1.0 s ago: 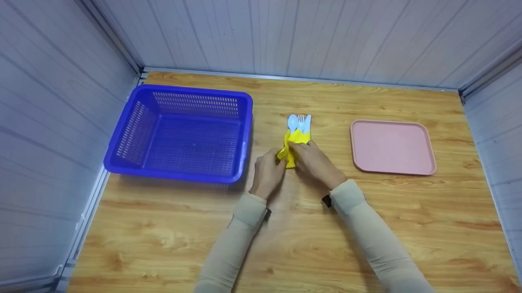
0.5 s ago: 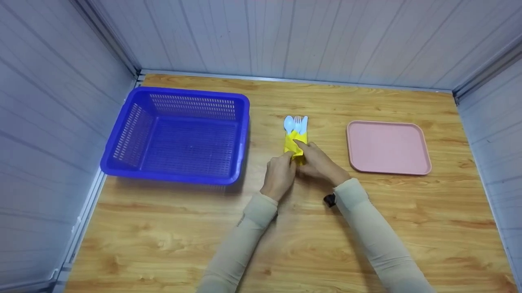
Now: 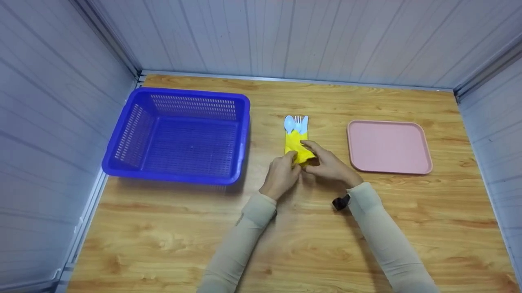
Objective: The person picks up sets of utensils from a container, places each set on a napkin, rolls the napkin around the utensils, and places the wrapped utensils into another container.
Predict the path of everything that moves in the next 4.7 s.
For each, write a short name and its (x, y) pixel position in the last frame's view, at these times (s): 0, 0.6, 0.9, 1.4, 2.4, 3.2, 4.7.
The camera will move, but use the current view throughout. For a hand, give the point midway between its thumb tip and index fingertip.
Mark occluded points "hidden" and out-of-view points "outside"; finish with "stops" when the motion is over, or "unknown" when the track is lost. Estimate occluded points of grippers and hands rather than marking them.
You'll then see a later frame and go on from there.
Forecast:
right hand: (299, 152) (306, 155) (305, 156) (305, 157) (305, 157) (307, 156) (313, 167)

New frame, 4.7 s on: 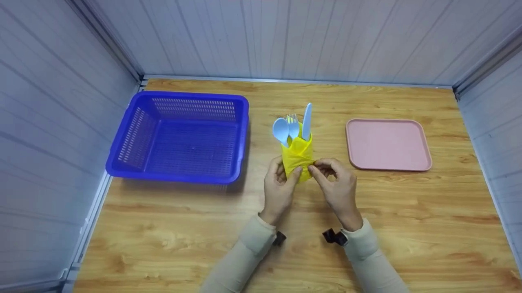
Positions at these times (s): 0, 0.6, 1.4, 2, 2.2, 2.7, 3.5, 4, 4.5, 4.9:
yellow napkin bundle with blue cutlery: (297, 149) (300, 149) (307, 153) (304, 153) (303, 152) (256, 116) (220, 142) (225, 147) stops
left hand: (293, 160) (294, 160) (301, 165) (299, 166) (297, 164) (249, 133) (215, 155) (216, 160) (212, 155) (215, 153)
right hand: (310, 165) (309, 164) (310, 171) (309, 172) (307, 172) (313, 170) (313, 177) (308, 181) (306, 183) (302, 186)

